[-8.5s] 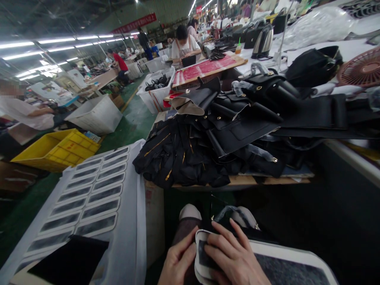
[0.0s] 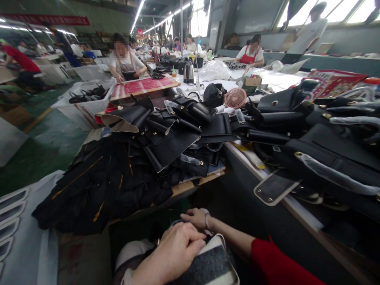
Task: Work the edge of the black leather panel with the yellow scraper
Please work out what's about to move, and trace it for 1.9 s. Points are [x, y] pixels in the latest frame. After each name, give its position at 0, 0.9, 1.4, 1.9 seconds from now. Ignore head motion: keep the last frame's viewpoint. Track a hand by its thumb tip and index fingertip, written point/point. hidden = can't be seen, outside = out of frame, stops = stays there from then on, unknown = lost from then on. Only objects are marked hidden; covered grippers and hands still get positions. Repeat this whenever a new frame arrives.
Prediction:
black leather bag with white-edged panel: [205, 265] [189, 282] [184, 271] [182, 272]
left hand: [201, 243]/[201, 258] [199, 251]/[198, 265] [155, 236]/[153, 253] [160, 226]/[161, 227]
right hand: [180, 210]/[183, 216] [201, 260]/[208, 243] [168, 235]/[178, 246] [158, 254]/[162, 256]

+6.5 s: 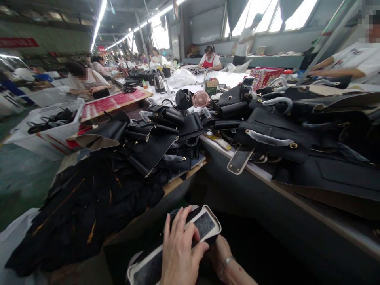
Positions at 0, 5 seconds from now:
black leather bag with white-edged panel: [175, 249] [202, 230]
left hand: [199, 245]/[199, 244] [206, 218]/[213, 214]

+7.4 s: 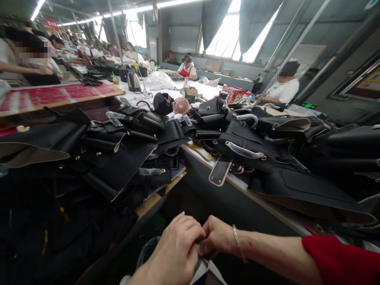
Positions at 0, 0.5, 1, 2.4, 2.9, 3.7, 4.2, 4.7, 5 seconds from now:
black leather bag with white-edged panel: [199, 273] [197, 265] [198, 271] [182, 272] outside outside [187, 282] [183, 271] [184, 270]
yellow scraper: [204, 153] [204, 153] [198, 148] hidden hidden [235, 265] [220, 276] [215, 271] [213, 269]
left hand: [196, 251]/[206, 245] [203, 270]/[208, 241] [203, 284]/[208, 244] [199, 274]/[205, 250] unknown
right hand: [197, 252]/[199, 252] [199, 258]/[204, 255] [198, 156]/[200, 153] unknown

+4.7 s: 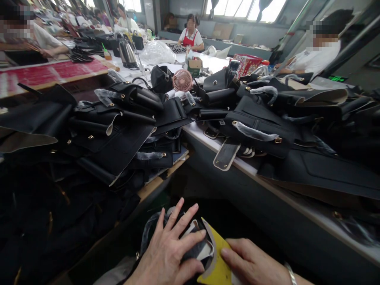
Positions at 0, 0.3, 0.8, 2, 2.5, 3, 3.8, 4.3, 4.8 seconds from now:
black leather bag with white-edged panel: [184, 257] [185, 256] [186, 253] outside [172, 284] [178, 275] [186, 260] [186, 251] [189, 255]
yellow scraper: [218, 261] [216, 260] [215, 258] [192, 280] [231, 228] [221, 224] [207, 217] [201, 218] [203, 218]
left hand: [191, 265]/[206, 236] [190, 261]/[206, 236] [183, 260]/[206, 237] [213, 254]/[200, 206] [195, 228]/[197, 219] unknown
right hand: [214, 247]/[220, 271] [214, 248]/[222, 273] [210, 253]/[216, 277] [195, 282]/outside [227, 242]/[209, 242] unknown

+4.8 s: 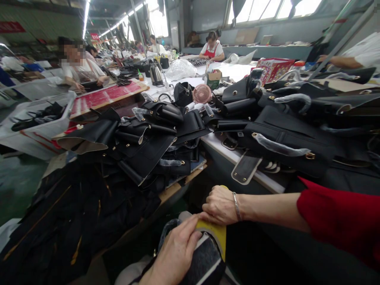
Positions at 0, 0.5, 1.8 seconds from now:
black leather bag with white-edged panel: [201, 261] [194, 279] outside
yellow scraper: [217, 230] [217, 251] [206, 223]
left hand: [199, 233]/[204, 218] [201, 238]/[207, 229] [202, 246]/[206, 249]
right hand: [199, 216]/[212, 214] [204, 224]/[218, 230] [198, 234]/[200, 237]

